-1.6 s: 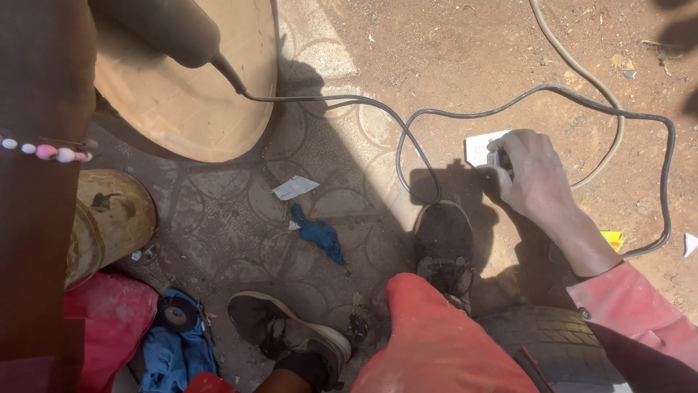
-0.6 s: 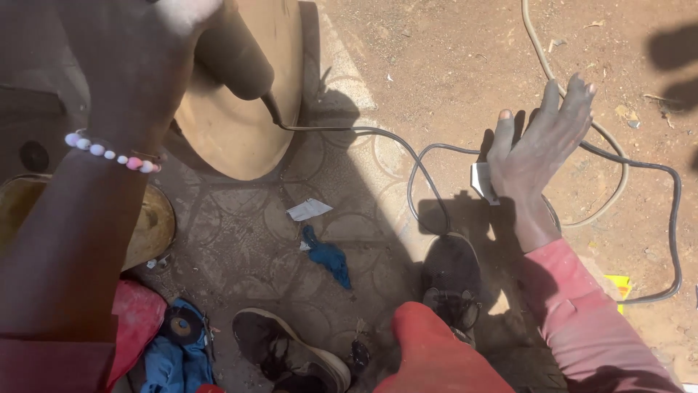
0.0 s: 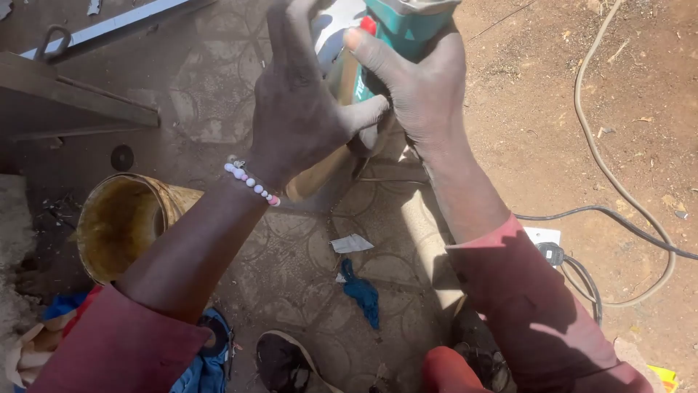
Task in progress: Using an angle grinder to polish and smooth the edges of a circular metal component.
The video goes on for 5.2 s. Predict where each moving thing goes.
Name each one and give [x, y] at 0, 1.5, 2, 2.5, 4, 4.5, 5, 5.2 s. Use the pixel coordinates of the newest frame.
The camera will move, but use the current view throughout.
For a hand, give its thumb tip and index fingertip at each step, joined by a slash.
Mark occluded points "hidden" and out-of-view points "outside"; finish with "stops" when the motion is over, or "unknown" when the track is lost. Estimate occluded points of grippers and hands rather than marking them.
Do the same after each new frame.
teal and grey angle grinder: [390, 49] [539, 121] [547, 102] [526, 107] [514, 104] [507, 116] [506, 117] [488, 120]
round shallow metal pan: [333, 98] [362, 81] [380, 89] [357, 98] [371, 93] [353, 89] stops
left hand: [388, 95]/[326, 15] [358, 87]/[305, 75] [371, 120]/[327, 89] [355, 114]/[303, 98] [364, 124]/[317, 98] [349, 104]/[296, 82] [355, 104]/[308, 75] [357, 105]/[305, 72]
right hand: [358, 33]/[379, 26] [507, 100]/[514, 98] [497, 103]/[526, 64] [464, 107]/[516, 70] [465, 108]/[539, 72] [462, 126]/[521, 94] [456, 124]/[517, 85] [447, 127]/[494, 89]

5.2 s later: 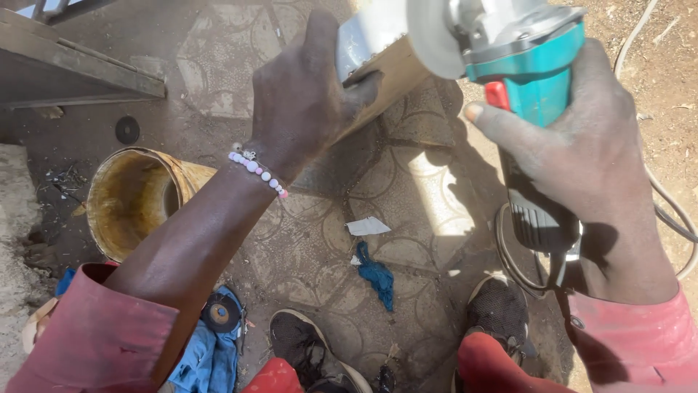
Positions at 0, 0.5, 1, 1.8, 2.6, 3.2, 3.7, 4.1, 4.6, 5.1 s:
teal and grey angle grinder: [530, 100] [593, 131] [534, 141] [526, 157] [526, 141] [519, 148] [532, 143] [530, 141] [536, 129] [536, 125]
round shallow metal pan: [382, 57] [337, 67] [347, 72] [375, 108] [380, 107] [376, 96] [378, 85] [374, 78] [381, 87] [378, 86]
left hand: [381, 80]/[328, 40] [325, 93]/[280, 75] [314, 124]/[273, 103] [356, 139]/[315, 115] [360, 135]/[324, 112] [359, 125]/[321, 100] [356, 113]/[325, 80] [353, 112]/[311, 83] [362, 114]/[330, 77] [358, 118]/[320, 89]
right hand: [484, 107]/[538, 66] [568, 123]/[571, 116] [511, 134]/[515, 119] [484, 155]/[513, 128] [488, 140]/[527, 118] [481, 143]/[516, 120] [492, 139]/[521, 116] [492, 138]/[524, 120] [496, 125]/[524, 99] [497, 122]/[529, 102]

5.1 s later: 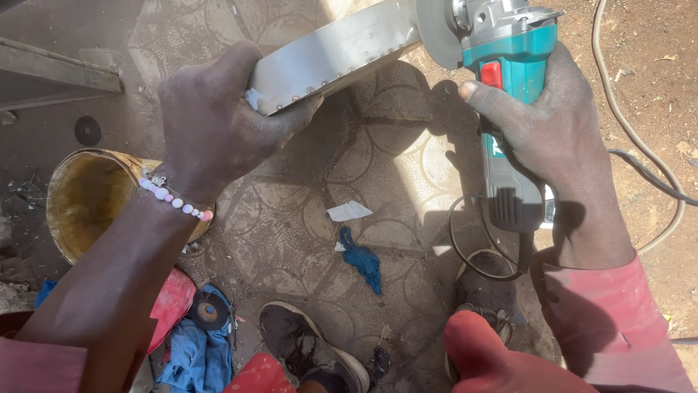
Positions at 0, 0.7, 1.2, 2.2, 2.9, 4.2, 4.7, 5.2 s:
teal and grey angle grinder: [510, 90] [512, 89] [504, 91] [502, 100] [496, 104] [484, 107] [500, 95] [504, 91]
round shallow metal pan: [336, 60] [340, 61] [335, 61] [339, 68] [342, 69] [325, 49] [333, 50] [340, 51]
left hand: [318, 97]/[271, 68] [320, 99]/[282, 56] [318, 97]/[280, 57] [321, 100]/[291, 64] [329, 103]/[287, 71] [324, 78]/[267, 58] [330, 79]/[282, 54] [335, 82]/[277, 71]
right hand: [469, 89]/[503, 64] [473, 85]/[493, 61] [466, 90]/[494, 60] [453, 101]/[501, 75] [446, 112]/[497, 83] [432, 113]/[495, 92] [448, 98]/[522, 81] [448, 95]/[521, 71]

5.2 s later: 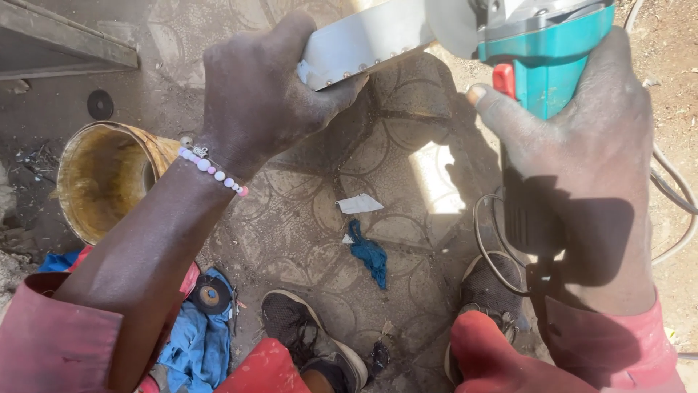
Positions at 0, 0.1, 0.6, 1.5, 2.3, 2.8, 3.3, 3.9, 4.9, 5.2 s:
teal and grey angle grinder: [537, 92] [517, 105] [522, 97] [542, 133] [525, 144] [534, 144] [536, 135] [548, 132] [529, 138] [520, 140]
round shallow metal pan: [371, 42] [369, 44] [368, 45] [330, 55] [351, 78] [348, 74] [346, 71] [357, 87] [348, 84] [336, 64]
left hand: [362, 72]/[305, 57] [363, 71]/[305, 58] [362, 74]/[310, 56] [320, 84]/[255, 42] [311, 118]/[249, 104] [320, 105]/[251, 95] [314, 106]/[252, 91] [321, 124]/[261, 97] [322, 123]/[254, 102] [319, 99]/[255, 82]
right hand: [480, 92]/[556, 73] [461, 102]/[544, 87] [465, 97]/[540, 77] [524, 123]/[525, 111] [494, 133]/[504, 111] [496, 138]/[507, 101] [498, 128]/[510, 99] [506, 124]/[515, 93] [480, 135]/[520, 104] [470, 141]/[507, 104]

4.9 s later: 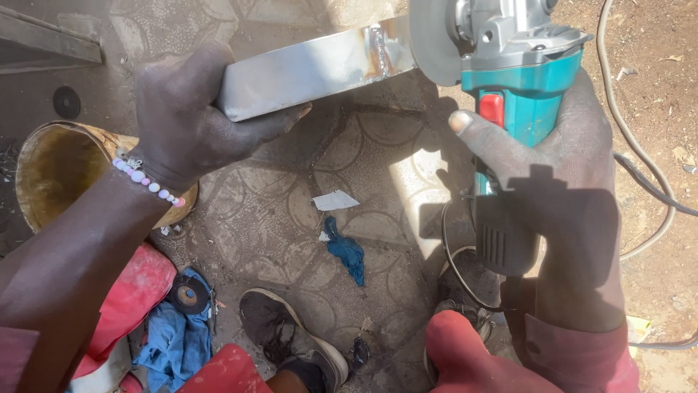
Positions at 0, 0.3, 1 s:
round shallow metal pan: [325, 68] [311, 46] [316, 42]
left hand: [299, 111]/[223, 89] [295, 85]/[223, 67] [305, 84]/[239, 57]
right hand: [463, 120]/[506, 85] [452, 127]/[492, 86] [453, 122]/[504, 87]

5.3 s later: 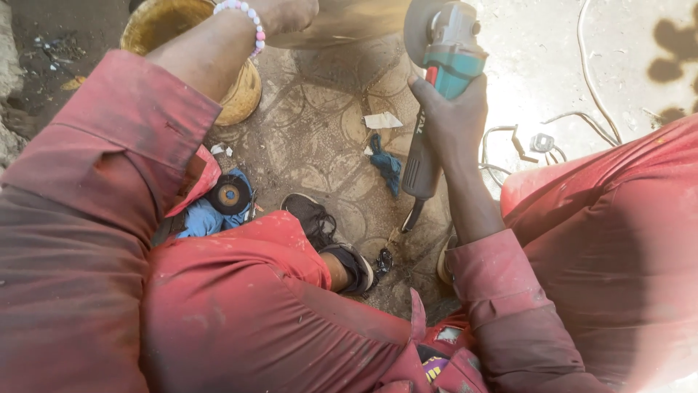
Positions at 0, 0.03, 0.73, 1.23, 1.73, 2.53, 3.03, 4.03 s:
round shallow metal pan: [344, 18] [344, 18] [355, 18] [356, 21] [356, 22] [362, 19] [363, 16] [355, 16]
right hand: [412, 80]/[444, 78] [415, 80]/[446, 77] [419, 74]/[454, 72] [421, 78]/[459, 76] [410, 76]/[450, 73] [414, 77]/[456, 74] stops

